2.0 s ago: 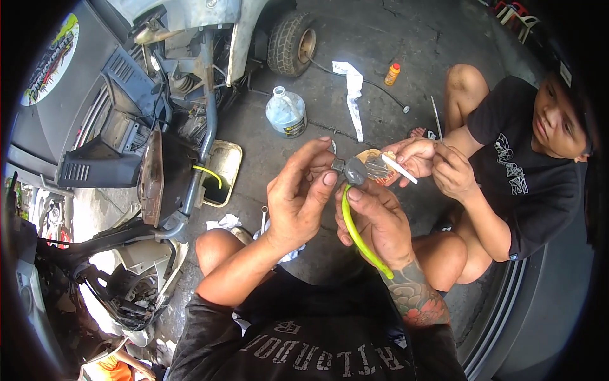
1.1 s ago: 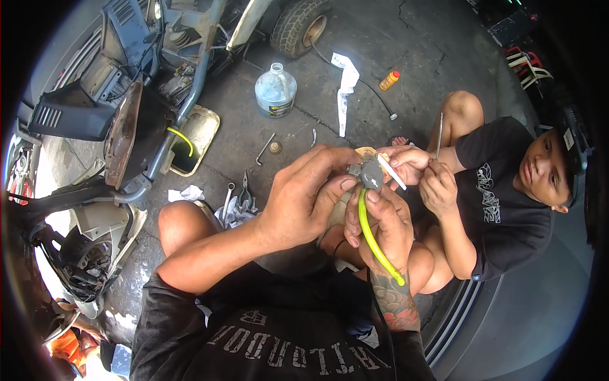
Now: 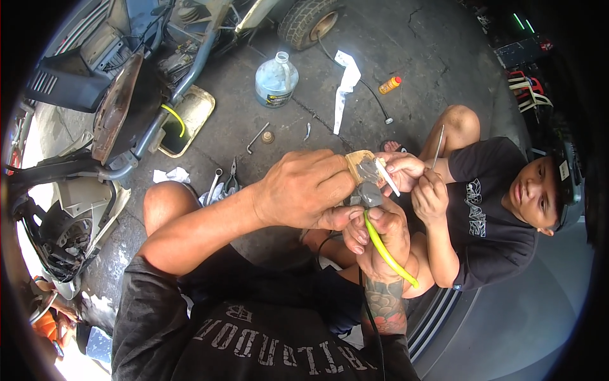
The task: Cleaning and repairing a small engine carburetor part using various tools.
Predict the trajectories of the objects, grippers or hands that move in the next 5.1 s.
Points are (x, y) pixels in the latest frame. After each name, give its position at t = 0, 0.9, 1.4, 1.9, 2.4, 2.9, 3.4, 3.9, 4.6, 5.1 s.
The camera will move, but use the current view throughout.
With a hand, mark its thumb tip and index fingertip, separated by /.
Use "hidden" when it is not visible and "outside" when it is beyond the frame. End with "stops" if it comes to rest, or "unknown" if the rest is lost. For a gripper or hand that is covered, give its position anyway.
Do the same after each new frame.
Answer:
grey metal carburetor part with yellow-green hose: (367, 199) (372, 198) (363, 200) (360, 188) (355, 187) (342, 179) (323, 180) (292, 184) (293, 211) (281, 194)
left hand: (358, 218)/(342, 186) (357, 213)/(347, 181) (352, 201)/(342, 190) (352, 190)/(337, 177) (347, 192)/(331, 179) (330, 186)/(318, 170) (299, 160)/(297, 199) (279, 193)/(260, 194) (264, 239)/(237, 223) (241, 198)/(231, 195)
right hand: (376, 211)/(357, 207) (375, 206)/(364, 216) (356, 211)/(350, 216) (359, 198)/(359, 209) (355, 196)/(349, 209) (342, 190)/(339, 200) (318, 191)/(318, 199) (291, 192)/(288, 201) (311, 211)/(284, 210) (279, 205)/(286, 196)

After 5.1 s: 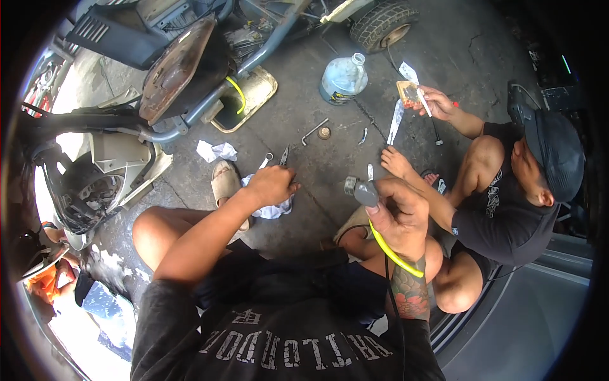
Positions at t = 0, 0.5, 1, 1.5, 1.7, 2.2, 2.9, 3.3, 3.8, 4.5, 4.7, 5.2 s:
grey metal carburetor part with yellow-green hose: (365, 196) (386, 170) (386, 159) (391, 162) (401, 163) (377, 153) (413, 115) (448, 34) hidden hidden hidden hidden
left hand: (297, 187)/(286, 182) (268, 209)/(255, 202) (290, 201)/(283, 196) (265, 191)/(256, 181) (255, 191)/(243, 180) (273, 203)/(266, 203) (210, 271)/(203, 259) (267, 267)/(259, 277) (214, 359)/(206, 348) unknown
right hand: (361, 206)/(370, 199) (384, 181)/(395, 182) (392, 167)/(384, 174) (403, 170)/(390, 179) (410, 171)/(397, 180) (387, 156)/(379, 167) (416, 101)/(398, 117) (464, 35)/(464, 65) unknown

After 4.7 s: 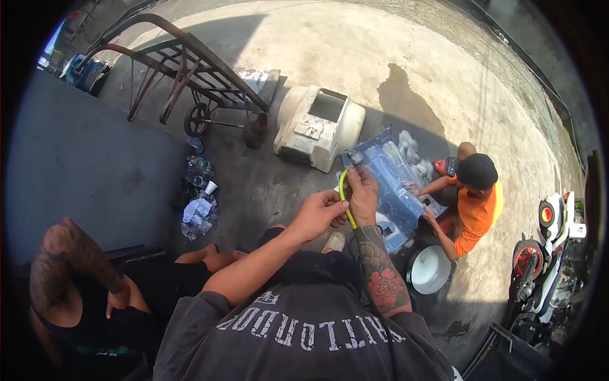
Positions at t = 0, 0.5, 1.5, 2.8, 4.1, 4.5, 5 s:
grey metal carburetor part with yellow-green hose: (348, 167) (305, 33) outside (536, 65) (574, 165) (574, 191) (570, 205)
left hand: (348, 204)/(347, 210) (296, 66)/(295, 70) outside (530, 69)/(533, 70) (570, 167)/(570, 171) (570, 193)/(570, 195) (566, 208)/(565, 210)
right hand: (352, 169)/(347, 172) (312, 50)/(306, 52) outside (530, 70)/(528, 70) (569, 159)/(568, 161) (569, 184)/(569, 185) (565, 198)/(564, 199)

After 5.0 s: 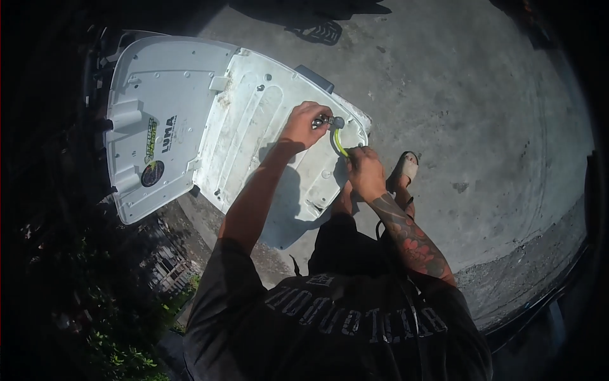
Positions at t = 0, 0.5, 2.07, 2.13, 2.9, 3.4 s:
left hand: (326, 125)/(328, 113) (331, 124)/(335, 114) (325, 165)/(326, 165) (356, 200)/(353, 199) (414, 211)/(412, 208) (559, 127)/(554, 125)
right hand: (348, 162)/(350, 154) (339, 163)/(343, 157) (435, 230)/(434, 228) (441, 244)/(439, 243) (514, 280)/(509, 277) (520, 254)/(513, 253)

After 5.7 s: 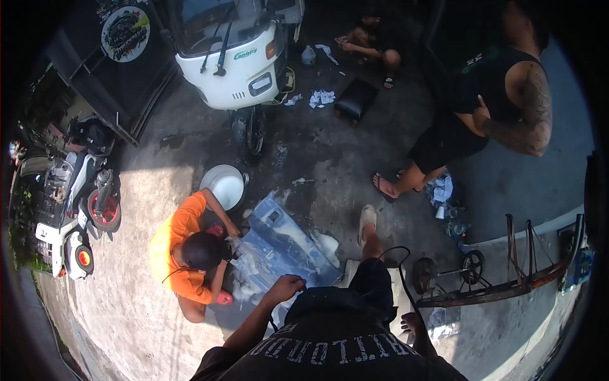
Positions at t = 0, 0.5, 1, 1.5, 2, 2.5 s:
left hand: (304, 278)/(304, 285) (312, 234)/(312, 236) (291, 176)/(291, 177) (321, 96)/(319, 100) (323, 74)/(322, 75) (326, 76)/(326, 77)
right hand: (401, 317)/(400, 319) (386, 182)/(383, 184) (380, 158)/(383, 161) (369, 83)/(368, 90) (340, 70)/(339, 72) (342, 62)/(339, 63)

